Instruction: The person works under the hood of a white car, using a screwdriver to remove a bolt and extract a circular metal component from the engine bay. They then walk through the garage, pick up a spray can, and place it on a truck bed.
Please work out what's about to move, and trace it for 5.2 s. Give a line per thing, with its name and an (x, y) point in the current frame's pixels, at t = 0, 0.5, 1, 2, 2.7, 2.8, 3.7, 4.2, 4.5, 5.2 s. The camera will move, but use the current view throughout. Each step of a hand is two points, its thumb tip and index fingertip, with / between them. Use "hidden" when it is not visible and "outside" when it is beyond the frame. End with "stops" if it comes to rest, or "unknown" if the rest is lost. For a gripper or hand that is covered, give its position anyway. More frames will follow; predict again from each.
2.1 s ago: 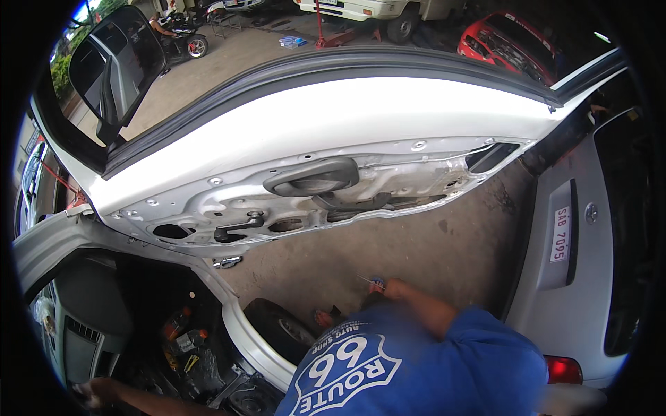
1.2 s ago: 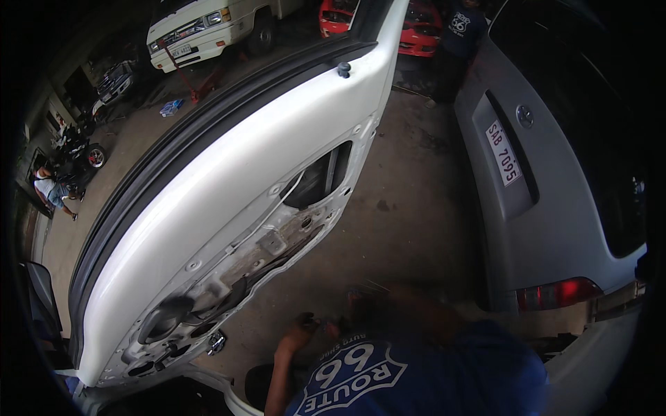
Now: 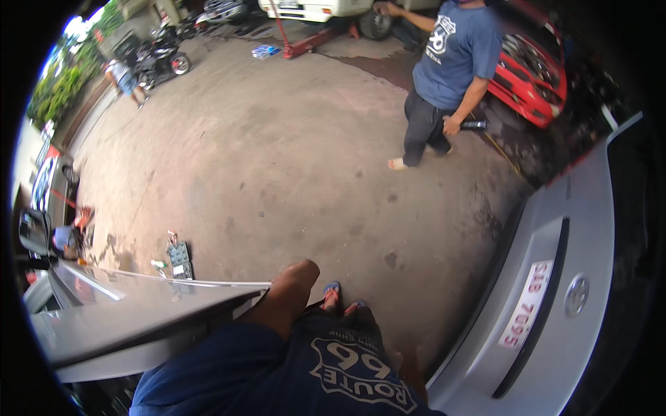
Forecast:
long screwdriver: hidden hidden (414, 257) (466, 214) (477, 187) (489, 180) (554, 138) (572, 124) (567, 121) (596, 161)
white vehicle door: (135, 307) (140, 365) (145, 384) hidden hidden hidden hidden hidden hidden hidden
left hand: (309, 286)/(306, 281) (301, 351)/(283, 351) (290, 377)/(278, 374) (369, 187)/(368, 190) (411, 117)/(409, 118) (435, 104)/(434, 104) (553, 111)/(551, 116) (572, 124)/(570, 128) (568, 122)/(566, 125) (595, 160)/(594, 162)
right hand: (397, 337)/(395, 339) (430, 286)/(429, 289) (419, 264)/(419, 266) (466, 225)/(464, 228) (473, 191)/(473, 192) (466, 198)/(467, 199) (550, 107)/(550, 108) (576, 132)/(575, 134) (583, 148)/(583, 150) (584, 174)/(582, 175)

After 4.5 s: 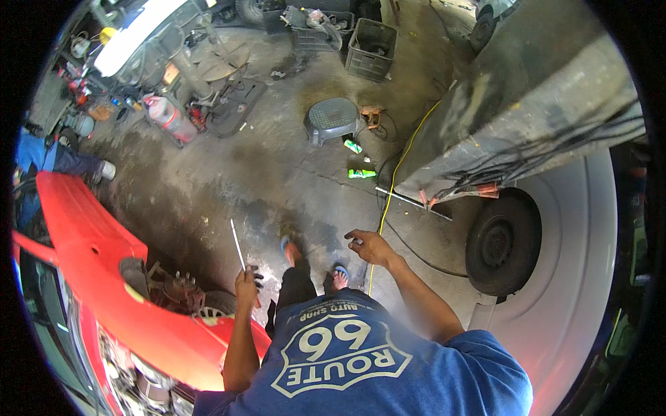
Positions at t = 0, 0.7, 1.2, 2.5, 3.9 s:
long screwdriver: (242, 263) (286, 83) (326, 86) (348, 160) (307, 51)
green soda bottle: (361, 174) (361, 174) (361, 174) (352, 172) (319, 66)
green and yellow can: (353, 147) (353, 147) (353, 147) (346, 162) (325, 47)
left hand: (248, 266)/(256, 267) (285, 88)/(290, 90) (324, 88)/(326, 91) (346, 165)/(339, 167) (300, 50)/(298, 55)
right hand: (351, 247)/(348, 237) (352, 168)/(351, 171) (358, 141)/(356, 145) (354, 170)/(358, 175) (327, 51)/(339, 62)

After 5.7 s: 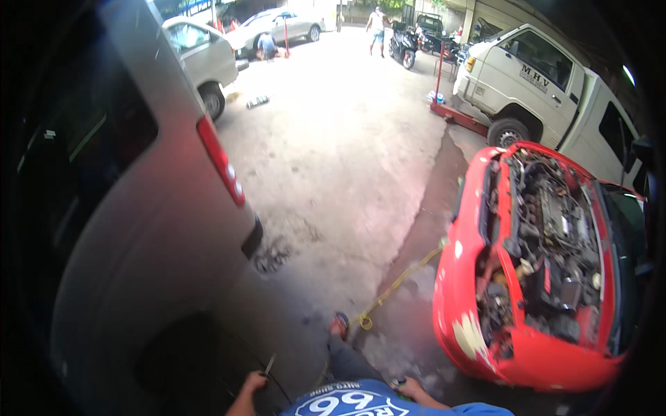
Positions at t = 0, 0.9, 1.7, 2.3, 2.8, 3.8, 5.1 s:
green soda bottle: hidden (405, 227) (394, 115) (374, 99) (366, 76) (357, 51) (353, 43)
green and yellow can: (398, 384) (396, 222) (386, 116) (369, 100) (363, 69) (354, 51) (352, 43)
left hand: (269, 381)/(267, 378) (278, 221)/(276, 227) (317, 133)/(316, 137) (318, 90)/(316, 93) (314, 80)/(312, 83) (317, 65)/(317, 67) (325, 47)/(324, 48)
right hand: (390, 388)/(400, 381) (394, 214)/(403, 219) (385, 112)/(390, 113) (367, 97)/(372, 102) (362, 67)/(367, 69) (353, 50)/(356, 51) (351, 42)/(353, 44)

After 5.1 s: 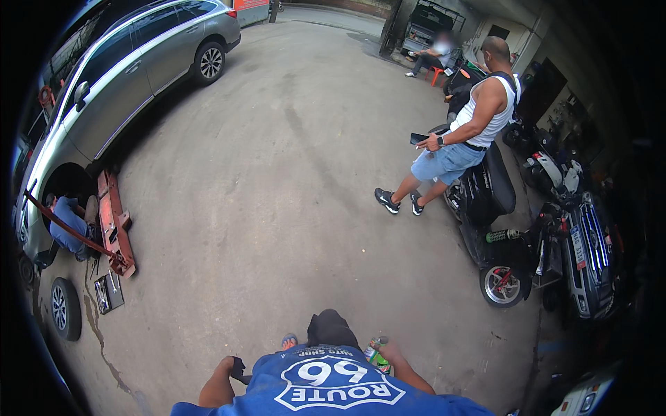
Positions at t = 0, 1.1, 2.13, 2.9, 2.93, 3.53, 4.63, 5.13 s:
long screwdriver: hidden (266, 129) (319, 66) (344, 52) (345, 51) (358, 45) (409, 45) (438, 50)
green soda bottle: (384, 364) hidden hidden hidden hidden (393, 54) (424, 46) (448, 50)
green and yellow can: (374, 352) (362, 161) hidden (380, 60) (379, 61) (392, 54) (424, 45) (448, 50)
left hand: (242, 365)/(243, 366) (268, 132)/(267, 135) (320, 67)/(319, 69) (338, 59)/(337, 59) (339, 58)/(337, 58) (357, 44)/(357, 45) (407, 44)/(408, 45) (437, 49)/(438, 50)
right hand: (370, 346)/(378, 342) (358, 156)/(363, 162) (370, 87)/(372, 88) (382, 58)/(384, 61) (381, 59)/(384, 62) (393, 53)/(396, 55) (425, 45)/(427, 46) (449, 50)/(451, 51)

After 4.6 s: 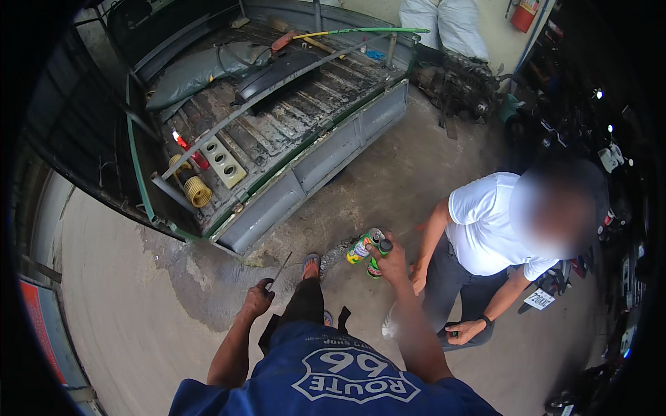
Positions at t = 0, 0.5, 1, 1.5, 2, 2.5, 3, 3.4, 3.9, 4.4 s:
long screwdriver: (275, 279) (367, 124) (434, 39) (408, 31) (393, 25) (403, 27) (422, 48) (455, 95) (474, 137) (440, 144)
green soda bottle: (378, 261) (442, 117) (488, 74) outside outside (424, 6) hidden hidden hidden hidden
green and yellow can: (362, 248) (434, 107) (484, 66) outside outside (416, 4) hidden hidden hidden hidden
left hand: (272, 294)/(270, 281) (361, 129)/(366, 123) (431, 44)/(427, 41) (413, 36)/(408, 35) (402, 28)/(397, 28) (411, 28)/(405, 30) (430, 47)/(426, 52) (462, 92)/(459, 99) (477, 134)/(480, 136) (447, 136)/(446, 144)
right hand: (367, 248)/(378, 231) (439, 107)/(447, 103) (488, 65)/(494, 67) outside outside (417, 3)/(416, 5) (399, 9)/(399, 9) (393, 6)/(393, 4) (370, 2)/(364, 2) (378, 78)/(367, 85)

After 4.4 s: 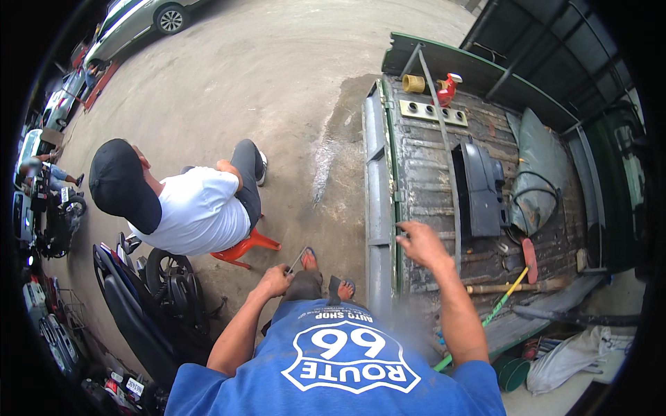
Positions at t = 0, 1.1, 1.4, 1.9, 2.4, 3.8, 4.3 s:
long screwdriver: (293, 264) hidden hidden hidden hidden hidden (77, 116)
left hand: (292, 276)/(288, 273) (278, 69)/(277, 73) (227, 99)/(225, 105) (180, 102)/(180, 107) (161, 116)/(165, 119) (79, 153)/(81, 155) (68, 151)/(70, 152)
right hand: (399, 240)/(400, 224) (304, 64)/(300, 65) (307, 74)/(309, 74) (234, 59)/(235, 61) (169, 58)/(169, 59) (100, 116)/(102, 116) (78, 117)/(79, 116)

